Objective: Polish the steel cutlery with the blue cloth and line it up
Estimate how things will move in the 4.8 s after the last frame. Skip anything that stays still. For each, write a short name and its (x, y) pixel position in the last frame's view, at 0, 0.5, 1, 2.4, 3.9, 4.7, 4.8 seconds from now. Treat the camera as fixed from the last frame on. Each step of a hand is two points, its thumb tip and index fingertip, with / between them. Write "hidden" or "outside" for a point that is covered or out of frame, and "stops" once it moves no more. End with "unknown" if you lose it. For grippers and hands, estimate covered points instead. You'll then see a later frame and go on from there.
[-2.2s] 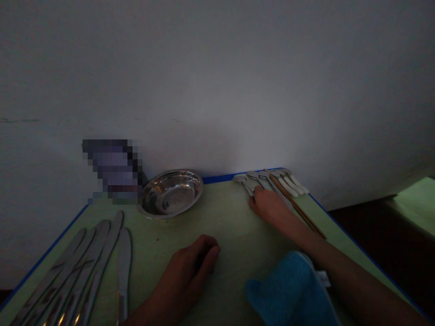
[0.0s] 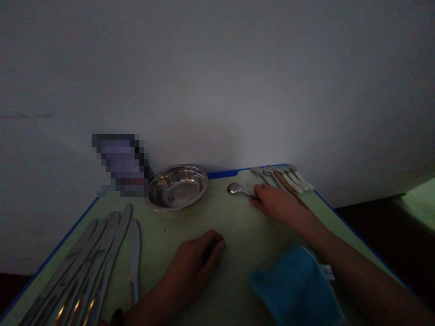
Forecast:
small steel spoon: (245, 193) (250, 184) (251, 184) (254, 184) stops
blue cloth: (298, 288) (298, 288) (298, 288) (298, 288) (224, 290) (227, 298) (233, 286)
steel table knife: (134, 276) (134, 276) (134, 276) (134, 276) (125, 310) (144, 310) (154, 315)
left hand: (223, 246)/(223, 255) (223, 244)/(224, 255) (223, 244)/(223, 254) (224, 244)/(224, 254) (143, 254)/(127, 274) (159, 249)/(156, 267) (164, 254)/(165, 271)
right hand: (253, 201)/(256, 197) (255, 193)/(259, 192) (258, 198)/(263, 200) (261, 193)/(269, 195) (219, 231)/(225, 227) (231, 290)/(220, 256) (242, 311)/(221, 261)

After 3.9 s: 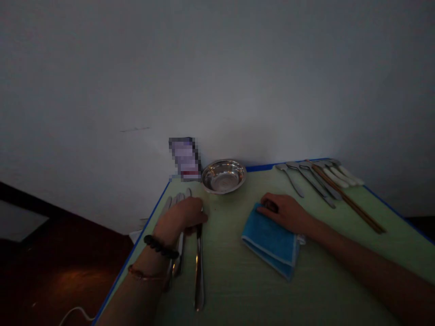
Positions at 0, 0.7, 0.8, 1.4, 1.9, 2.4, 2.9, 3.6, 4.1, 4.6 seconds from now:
blue cloth: (271, 239) (277, 236) (281, 233) (289, 201) (288, 202) (292, 203) (296, 183) (281, 180) (284, 184) (287, 186)
steel table knife: (199, 249) (213, 251) (220, 254) (254, 230) (254, 230) (251, 224) (252, 227) (261, 224) (278, 231) (264, 226)
left hand: (204, 219)/(197, 228) (216, 215)/(215, 227) (220, 219)/(221, 231) (251, 202)/(250, 207) (257, 201)/(257, 207) (250, 195)/(250, 199) (259, 199)/(258, 204) (265, 203)/(263, 211) (280, 230)/(277, 232) (270, 215)/(269, 231)
right hand: (259, 209)/(263, 208) (273, 249)/(261, 226) (282, 266)/(263, 230) (284, 204)/(282, 198) (282, 204)/(281, 199) (283, 203)/(281, 198) (305, 181)/(299, 185) (284, 185)/(277, 195) (284, 182)/(281, 181) (275, 192)/(271, 189)

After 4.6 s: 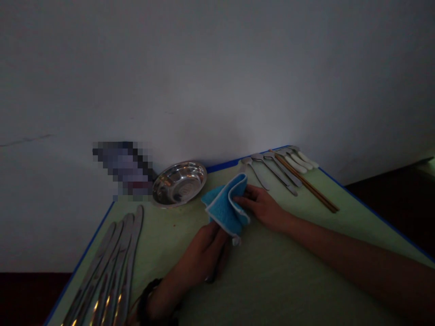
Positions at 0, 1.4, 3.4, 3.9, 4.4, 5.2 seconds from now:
blue cloth: (228, 205) (235, 191) hidden (231, 198) (230, 199) (236, 191)
steel table knife: (223, 244) (233, 217) (229, 219) (236, 216) (237, 215) (233, 211)
left hand: (232, 226)/(233, 245) (233, 229)/(241, 232) (224, 219)/(229, 243) (227, 245)/(236, 256) (234, 228)/(236, 241) (230, 222)/(235, 218)
right hand: (234, 199)/(231, 195) (244, 181)/(243, 184) unknown

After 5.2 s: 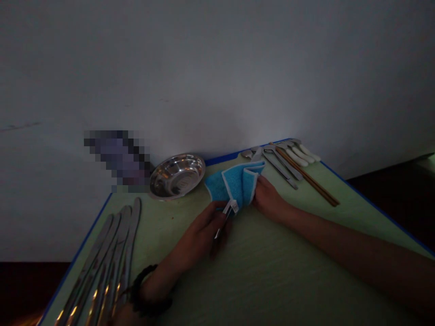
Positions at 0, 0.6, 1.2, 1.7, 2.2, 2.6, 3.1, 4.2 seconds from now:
blue cloth: (235, 184) (239, 189) (233, 191) (230, 192) (242, 188) (238, 188) (233, 189) (237, 191)
left hand: (228, 215)/(234, 211) (234, 218)/(226, 240) (230, 216)/(230, 236) (236, 218)/(232, 237) (235, 225)/(233, 240) (234, 225)/(229, 246) (234, 227)/(230, 246) (229, 230)/(227, 246)
right hand: (245, 175)/(237, 178) (247, 176)/(241, 176) (244, 179)/(234, 182) (239, 181)/(236, 188) (256, 171)/(251, 183) (248, 172)/(240, 177) (249, 170)/(247, 181) (252, 169)/(242, 181)

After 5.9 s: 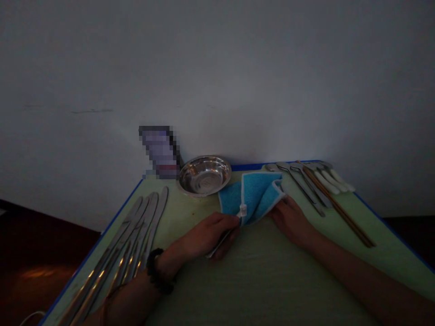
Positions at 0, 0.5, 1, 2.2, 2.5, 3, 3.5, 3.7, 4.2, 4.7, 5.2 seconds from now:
steel table knife: (238, 222) (251, 222) (248, 214) (252, 217) (248, 218) (251, 219) (254, 222) (255, 221) (255, 221) (254, 225) (252, 226)
left hand: (239, 217)/(232, 243) (250, 241)/(237, 260) (241, 218)/(251, 242) (244, 223)/(249, 256) (248, 228)/(244, 244) (252, 242)/(241, 248) (237, 248)/(246, 247) (242, 253)/(249, 248) (242, 250)/(247, 249) (254, 236)/(246, 255) (255, 236)/(245, 252)
right hand: (266, 196)/(263, 194) (274, 187)/(272, 188) (269, 190)/(267, 191) (270, 192)/(267, 193) (270, 194)/(267, 197) (271, 191)/(266, 192) (271, 189)/(267, 191) (270, 188)/(267, 191) (267, 195)/(267, 195) (266, 198)/(260, 195) (264, 199)/(257, 195)

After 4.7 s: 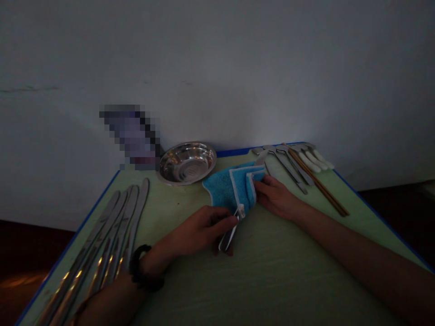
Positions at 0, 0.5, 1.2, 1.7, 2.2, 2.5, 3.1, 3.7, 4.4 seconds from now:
left hand: (239, 219)/(231, 238) (240, 219)/(231, 235) (240, 219)/(229, 237) (240, 219)/(229, 237) (237, 218)/(231, 237) (234, 204)/(233, 236) (237, 213)/(232, 237) (243, 213)/(230, 237) (245, 219)/(229, 238)

